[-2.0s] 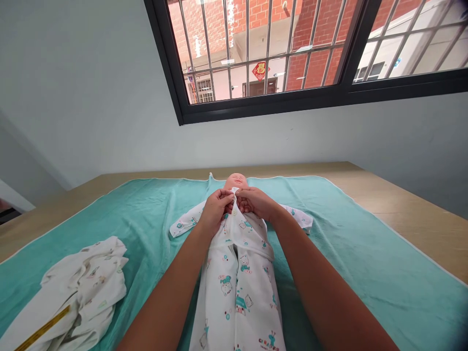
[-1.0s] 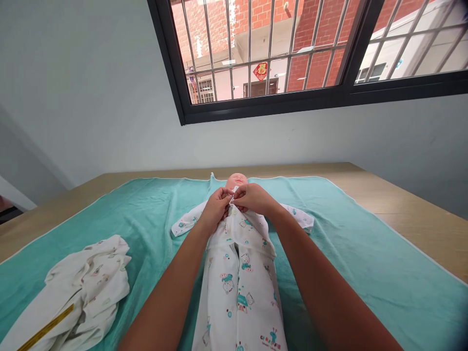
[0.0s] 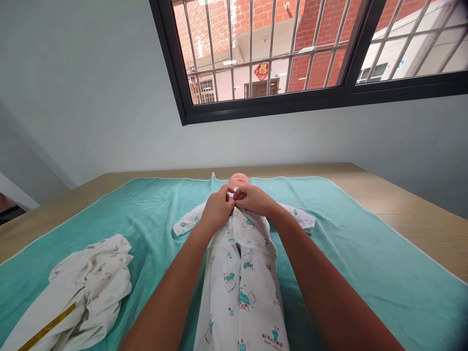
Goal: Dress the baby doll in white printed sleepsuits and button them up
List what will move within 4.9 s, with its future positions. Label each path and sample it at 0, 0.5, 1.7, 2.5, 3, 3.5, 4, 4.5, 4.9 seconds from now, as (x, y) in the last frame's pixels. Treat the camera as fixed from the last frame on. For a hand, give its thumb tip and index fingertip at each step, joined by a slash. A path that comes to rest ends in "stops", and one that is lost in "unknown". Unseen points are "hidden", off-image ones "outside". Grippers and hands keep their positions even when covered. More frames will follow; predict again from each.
left hand: (230, 201)/(236, 196) (233, 197)/(233, 191) (231, 194)/(233, 192) (238, 190)/(238, 193) (231, 182)/(233, 187) (234, 182)/(235, 187) stops
right hand: (236, 203)/(237, 207) (237, 199)/(238, 202) (242, 187)/(242, 195) (241, 191)/(243, 195) (238, 185)/(237, 187) (238, 183)/(238, 188) (238, 186)/(237, 188) (238, 188)/(236, 189) (238, 190)/(239, 190)

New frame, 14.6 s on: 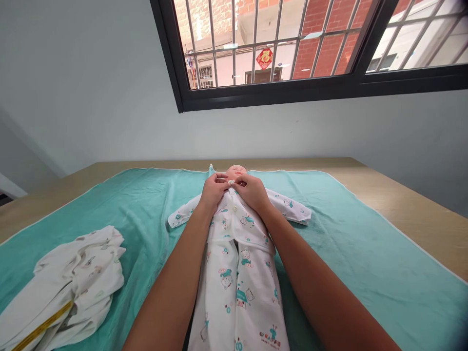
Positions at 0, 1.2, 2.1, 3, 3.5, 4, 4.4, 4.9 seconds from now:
left hand: (233, 184)/(229, 178) (206, 208)/(202, 201) (175, 210)/(180, 197) (211, 254)/(214, 256) (219, 258)/(218, 245) (223, 244)/(219, 229) (225, 249)/(226, 235) (215, 265)/(218, 264)
right hand: (234, 183)/(237, 188) (268, 207)/(271, 200) (292, 206)/(285, 193) (273, 257)/(273, 262) (268, 265)/(265, 254) (267, 257)/(256, 251) (266, 249)/(265, 221) (249, 273)/(252, 231)

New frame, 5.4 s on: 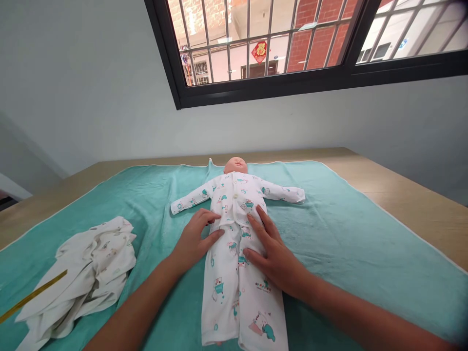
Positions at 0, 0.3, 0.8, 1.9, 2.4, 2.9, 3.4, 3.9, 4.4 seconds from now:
left hand: (221, 229)/(221, 219) (218, 229)/(222, 229) (227, 230)/(232, 228) (227, 231)/(227, 236) (209, 239)/(210, 235) (214, 237)/(220, 237) (200, 237)/(206, 239) (178, 214)/(179, 210) (197, 215)/(201, 212)
right hand: (248, 250)/(249, 215) (247, 249)/(249, 215) (260, 230)/(256, 223) (257, 242)/(260, 248) (270, 242)/(278, 244) (272, 232)/(265, 236) (277, 234)/(275, 240) (300, 208)/(296, 198) (278, 233)/(293, 246)

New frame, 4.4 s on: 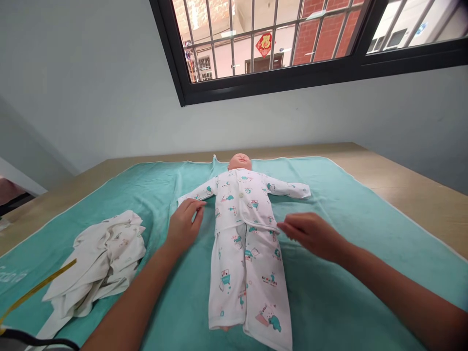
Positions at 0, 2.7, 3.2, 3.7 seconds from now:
crumpled white baby clothes: (100, 260) hidden (108, 261) (111, 267)

